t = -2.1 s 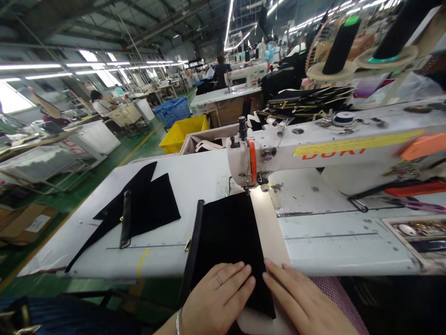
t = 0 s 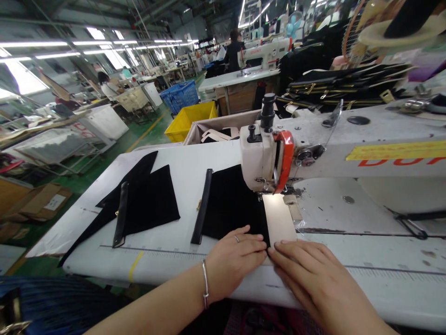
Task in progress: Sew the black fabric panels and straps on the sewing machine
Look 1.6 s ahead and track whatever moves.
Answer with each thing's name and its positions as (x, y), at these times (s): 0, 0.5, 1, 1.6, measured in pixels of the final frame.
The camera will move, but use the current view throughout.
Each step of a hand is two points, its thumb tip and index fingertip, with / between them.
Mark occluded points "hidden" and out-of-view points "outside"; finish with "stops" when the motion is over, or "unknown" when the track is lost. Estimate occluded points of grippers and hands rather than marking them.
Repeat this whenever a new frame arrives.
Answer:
black zippered fabric panel: (231, 203) (229, 186) (226, 172) (219, 172)
beige rounded panel: (280, 221) (277, 209) (275, 201) (257, 198)
left hand: (260, 262)/(269, 256) (254, 229)/(265, 227) (253, 207)/(261, 206) (249, 202)/(260, 203)
right hand: (286, 273)/(270, 252) (279, 248)/(269, 232) (271, 224)/(264, 206) (270, 221)/(263, 202)

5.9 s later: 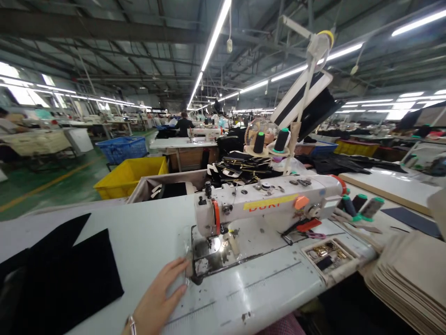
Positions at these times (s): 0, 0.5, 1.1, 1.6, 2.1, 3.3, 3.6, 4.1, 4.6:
black zippered fabric panel: (73, 279) (73, 279) (73, 279) (73, 279) (73, 279) (73, 279) (73, 279) (92, 306) (135, 310)
beige rounded panel: hidden (301, 291) (266, 232) (265, 237) (238, 324) (225, 313) (221, 303) (224, 302) (227, 310)
stack of beige striped panels: (415, 265) (295, 297) (265, 241) (262, 238) stops
left hand: (180, 285)/(187, 265) (288, 321)/(285, 286) (254, 233)/(251, 222) (232, 272)/(237, 266) (217, 316)/(217, 285) (217, 277)/(220, 258) (187, 257)/(195, 248) (128, 254)/(119, 251) (146, 238)/(148, 244)

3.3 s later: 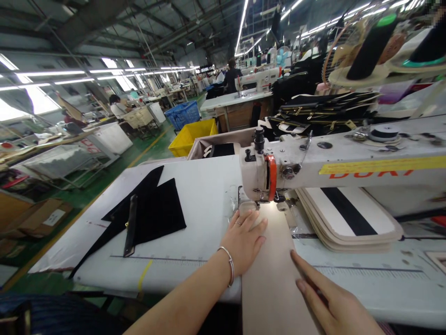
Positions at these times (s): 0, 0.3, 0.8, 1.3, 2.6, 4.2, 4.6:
black zippered fabric panel: (157, 212) (157, 212) (170, 226) (177, 255) (246, 273) (240, 253) (237, 231)
beige rounded panel: (273, 274) (270, 263) (273, 263) (275, 272) (297, 290) (285, 258) (280, 238)
left hand: (266, 239)/(270, 222) (234, 212)/(242, 205) (189, 197)/(183, 194) (190, 189)/(194, 194) (255, 229)/(262, 218) (264, 271)/(272, 246) (266, 300)/(276, 287)
right hand: (305, 285)/(296, 254) (282, 259)/(277, 248) (270, 237)/(262, 219) (271, 235)/(261, 219) (268, 238)/(262, 218) outside/(277, 308) (288, 300)/(277, 284)

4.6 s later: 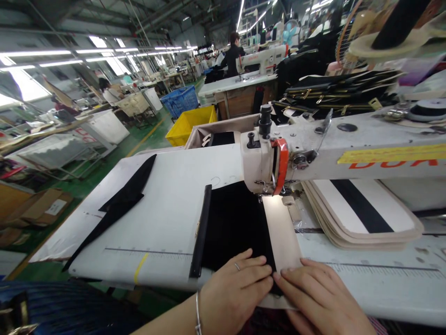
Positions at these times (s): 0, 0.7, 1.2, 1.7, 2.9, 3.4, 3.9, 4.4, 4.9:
black zippered fabric panel: (236, 228) (232, 199) (228, 180) (228, 171) (222, 139) hidden hidden hidden hidden
beige rounded panel: (282, 234) (278, 216) (275, 204) (274, 201) (243, 135) hidden hidden hidden hidden
black zippered fabric panel: (134, 184) (134, 184) (134, 184) (134, 184) (134, 184) (126, 186) (170, 187) (188, 188) (233, 240)
black zippered fabric panel: (105, 223) (105, 223) (105, 223) (105, 223) (105, 223) (105, 223) (119, 224) (126, 227) (126, 227)
left hand: (266, 300)/(277, 285) (260, 247)/(268, 244) (253, 218)/(261, 217) (254, 206)/(259, 205) (241, 183)/(237, 171) (135, 201)/(131, 199) (163, 210)/(168, 203) (182, 219)/(190, 204) (227, 212)/(223, 193)
right hand: (289, 300)/(278, 283) (278, 258)/(269, 242) (271, 233)/(264, 216) (268, 226)/(264, 204) (274, 229)/(268, 215) unknown

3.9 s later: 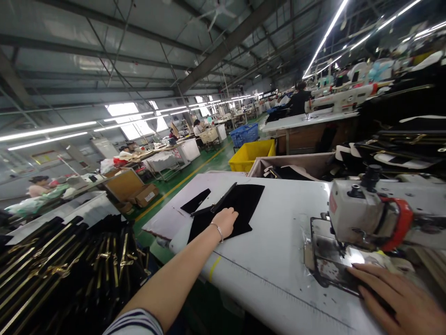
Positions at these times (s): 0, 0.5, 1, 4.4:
stack of beige striped panels: (429, 270) (429, 270) outside outside
black zippered fabric panel: (238, 205) (264, 210) (296, 283) (237, 269)
left hand: (234, 222)/(237, 218) (267, 236)/(272, 226) (297, 248)/(294, 226) (272, 205)/(271, 205)

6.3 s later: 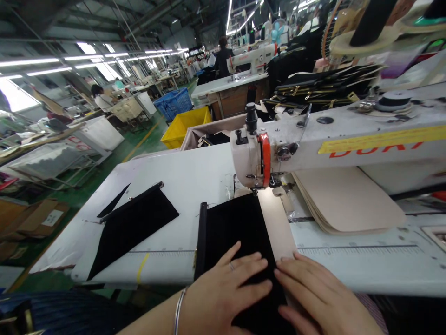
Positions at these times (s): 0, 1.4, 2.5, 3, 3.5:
black zippered fabric panel: (233, 247) (231, 223) (227, 185) (222, 171) (220, 170)
beige rounded panel: (279, 237) (278, 233) (270, 202) (267, 193) (266, 195)
left hand: (260, 324)/(272, 279) (267, 272)/(273, 262) (254, 222)/(261, 218) (251, 205)/(256, 201) (250, 200)/(257, 199)
right hand: (286, 303)/(275, 270) (287, 281)/(273, 271) (271, 235)/(265, 219) (265, 220)/(260, 201) (265, 217)/(258, 197)

